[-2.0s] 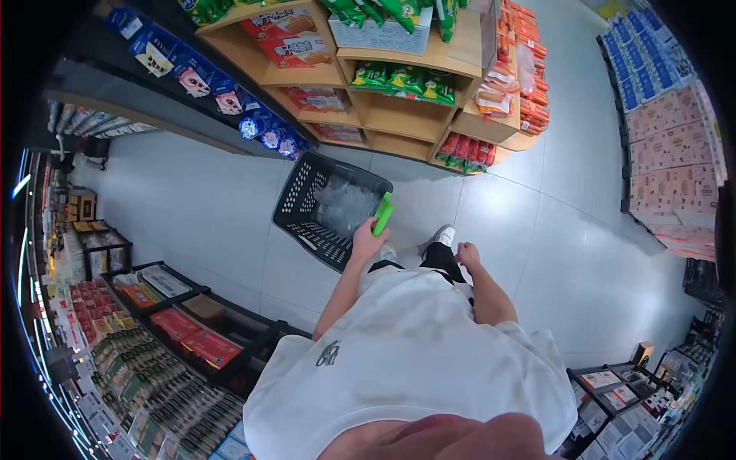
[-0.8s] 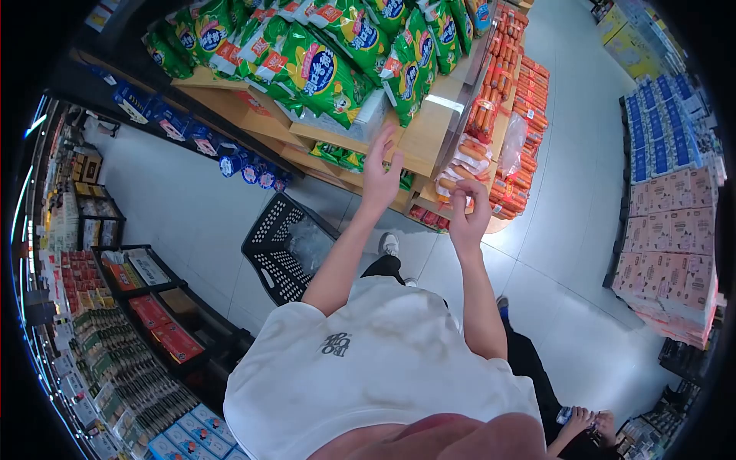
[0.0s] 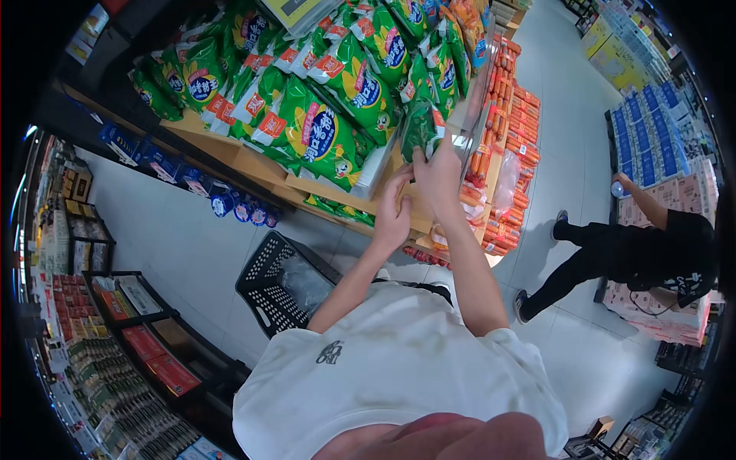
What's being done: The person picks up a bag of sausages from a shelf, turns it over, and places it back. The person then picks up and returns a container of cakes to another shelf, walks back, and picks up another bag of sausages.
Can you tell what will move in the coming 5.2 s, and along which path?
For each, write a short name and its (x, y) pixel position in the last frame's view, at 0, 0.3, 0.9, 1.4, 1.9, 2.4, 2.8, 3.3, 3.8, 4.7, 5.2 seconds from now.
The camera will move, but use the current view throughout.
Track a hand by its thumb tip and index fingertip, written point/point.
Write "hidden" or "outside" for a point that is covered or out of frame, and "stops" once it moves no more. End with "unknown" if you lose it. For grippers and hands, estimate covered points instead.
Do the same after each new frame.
green bag of corn sausages: (419, 121) (499, 161) (502, 224) (474, 251) (446, 208) (498, 209) (473, 174) (508, 175) (515, 178) (516, 208) (520, 237)
left hand: (406, 196)/(407, 172) (441, 188)/(438, 162) (471, 245)/(468, 215) (458, 246)/(466, 219) (466, 233)/(471, 212) (470, 256)/(473, 221) (476, 248)/(471, 223) (503, 213)/(504, 214) (465, 167)/(509, 194) (502, 183)/(518, 193) (508, 236)/(526, 215)
right hand: (418, 157)/(437, 132) (503, 193)/(513, 154) (481, 257)/(506, 222) (472, 267)/(489, 239) (470, 247)/(488, 214) (466, 257)/(468, 240) (480, 257)/(477, 243) (522, 239)/(514, 240) (547, 213)/(541, 202) (520, 222)/(536, 200) (516, 235)/(537, 217)

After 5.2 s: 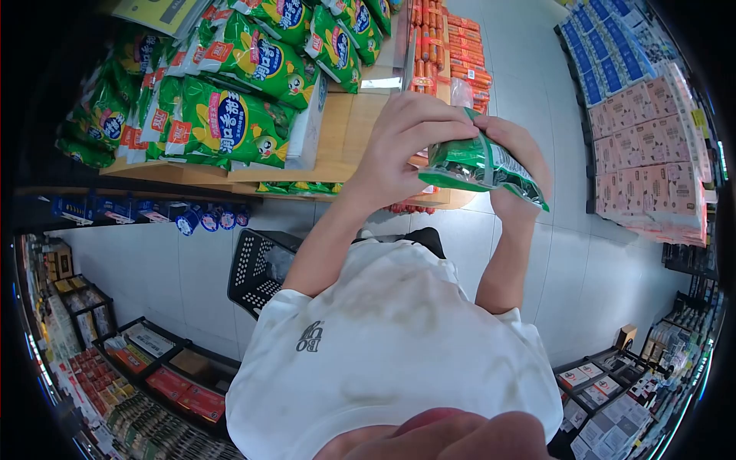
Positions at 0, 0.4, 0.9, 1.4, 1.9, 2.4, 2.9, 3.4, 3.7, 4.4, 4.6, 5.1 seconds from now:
green bag of corn sausages: (481, 161) (477, 171) (477, 175) (480, 175) (476, 184) (463, 179) (463, 176) (460, 180) (462, 182) (463, 185) stops
left hand: (459, 163)/(472, 132) (465, 186)/(464, 152) (449, 169)/(469, 148) (452, 173)/(460, 158) (465, 183)/(474, 159) (462, 185)/(462, 160) (464, 184)/(463, 157) (457, 187)/(462, 161) (459, 192)/(465, 161) (463, 193)/(462, 165) (462, 194)/(463, 170) (459, 193)/(461, 163)
right hand: (470, 159)/(489, 131) (459, 175)/(484, 144) (474, 172)/(491, 151) (476, 175)/(493, 154) (474, 181)/(489, 159) (467, 174)/(478, 151) (462, 171)/(482, 147) (456, 181)/(477, 153) (458, 184)/(478, 157) (462, 184)/(479, 152) (466, 188)/(488, 160) (474, 183)/(490, 170)

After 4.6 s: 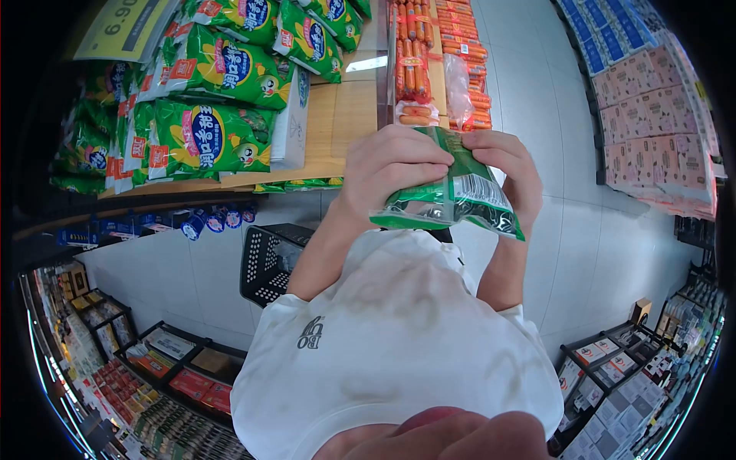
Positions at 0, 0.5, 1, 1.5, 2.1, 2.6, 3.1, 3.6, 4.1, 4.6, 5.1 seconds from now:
green bag of corn sausages: (449, 182) (444, 185) (432, 188) (432, 186) (435, 187) (436, 185) (436, 185) (434, 186) (438, 188) stops
left hand: (448, 192)/(443, 167) (444, 190)/(441, 159) (440, 202)/(432, 163) (438, 194)/(437, 163) (444, 206)/(435, 150) (437, 191)/(440, 149) (431, 187)/(436, 155) (427, 191)/(431, 165) (434, 188)/(444, 157) (434, 195)/(451, 160) (437, 189)/(439, 152)
right hand: (454, 182)/(476, 151) (463, 176)/(479, 162) (450, 183)/(463, 156) (440, 189)/(450, 155) (444, 186)/(458, 159) (442, 185)/(460, 158) (440, 193)/(455, 163) (438, 194)/(455, 165) (438, 188)/(444, 154) (441, 188)/(452, 159) (444, 190)/(451, 153)

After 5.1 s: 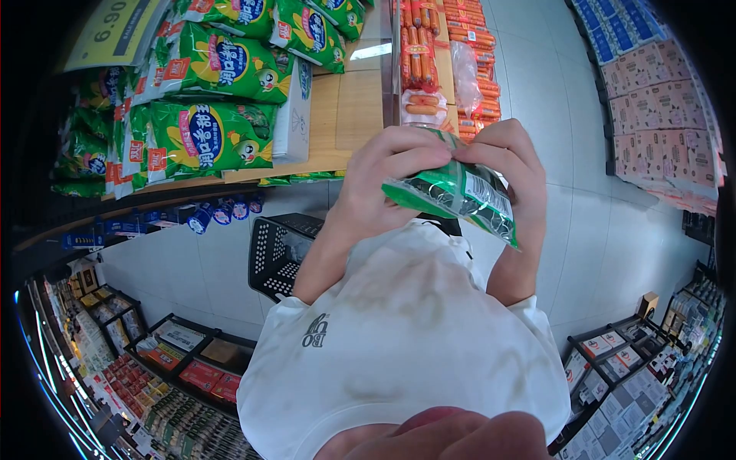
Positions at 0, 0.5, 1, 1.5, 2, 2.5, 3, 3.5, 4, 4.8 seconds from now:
green bag of corn sausages: (452, 186) (415, 143) (464, 106) (389, 136) (382, 143) (362, 116) (350, 121) (354, 142) (337, 130) (383, 126)
left hand: (445, 188)/(446, 152) (427, 172)/(386, 117) (321, 118)/(381, 102) (370, 171)/(355, 101) (360, 170)/(332, 97) (345, 171)/(323, 109) (336, 164)/(315, 98) (332, 162)/(314, 95) (330, 182)/(302, 102) (374, 184)/(344, 102)
right hand: (452, 190)/(460, 152) (441, 194)/(456, 119) (457, 155)/(477, 109) (542, 178)/(549, 151) (342, 429)/(341, 384) (308, 421)/(308, 377) (291, 419)/(288, 376) (274, 401)/(269, 358) (420, 172)/(420, 179) (497, 104)/(486, 108)

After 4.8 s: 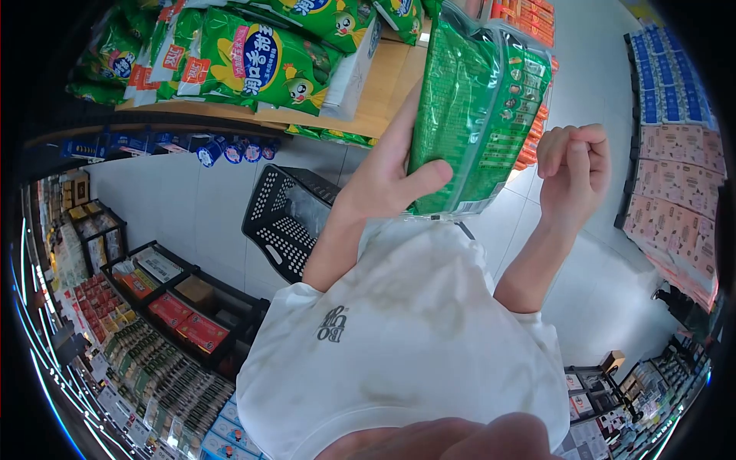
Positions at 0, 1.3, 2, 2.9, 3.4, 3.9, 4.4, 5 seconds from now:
green bag of corn sausages: (477, 115) (572, 178) (612, 186) (614, 167) (569, 141) (574, 167) (581, 165) (580, 164)
left hand: (452, 169)/(440, 75) (564, 170)/(558, 119) (575, 230)/(557, 230) (561, 226)/(554, 209) (574, 167)/(553, 133) (576, 160)/(571, 150) (568, 154)/(560, 156) (570, 160)/(567, 148)
right hand: (579, 138)/(569, 137) (627, 193)/(593, 166) (635, 181)/(620, 158) (634, 196)/(622, 161) (576, 207)/(596, 168) (586, 194)/(575, 169) (600, 193)/(585, 168) (609, 199)/(577, 156)

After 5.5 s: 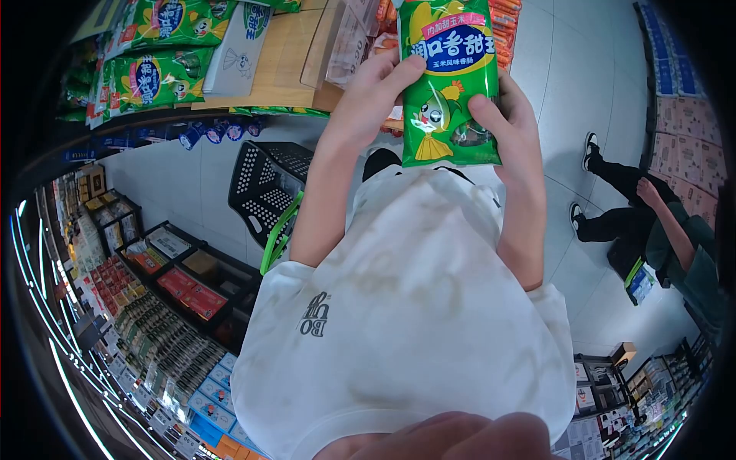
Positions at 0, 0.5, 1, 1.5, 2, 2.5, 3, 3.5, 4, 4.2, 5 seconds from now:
green bag of corn sausages: (451, 67) (449, 58) (455, 62) (443, 60) (437, 59) (425, 61) (420, 47) (434, 42) (441, 34) (441, 36) (433, 39)
left hand: (417, 60)/(428, 61) (435, 71)/(437, 58) (447, 88)/(438, 59) (439, 79)/(428, 57) (421, 57)/(430, 55) (419, 80)/(416, 44) (398, 82)/(410, 39) (422, 112)/(425, 70) (422, 99)/(430, 78) (419, 98)/(428, 78) (420, 94)/(426, 62)
right hand: (469, 96)/(465, 72) (462, 98)/(467, 61) (451, 103)/(462, 63) (445, 102)/(457, 52) (455, 90)/(455, 50) (438, 109)/(448, 51) (438, 120)/(455, 47) (441, 98)/(460, 33) (448, 93)/(465, 35) (449, 94)/(464, 35) (438, 96)/(455, 33)

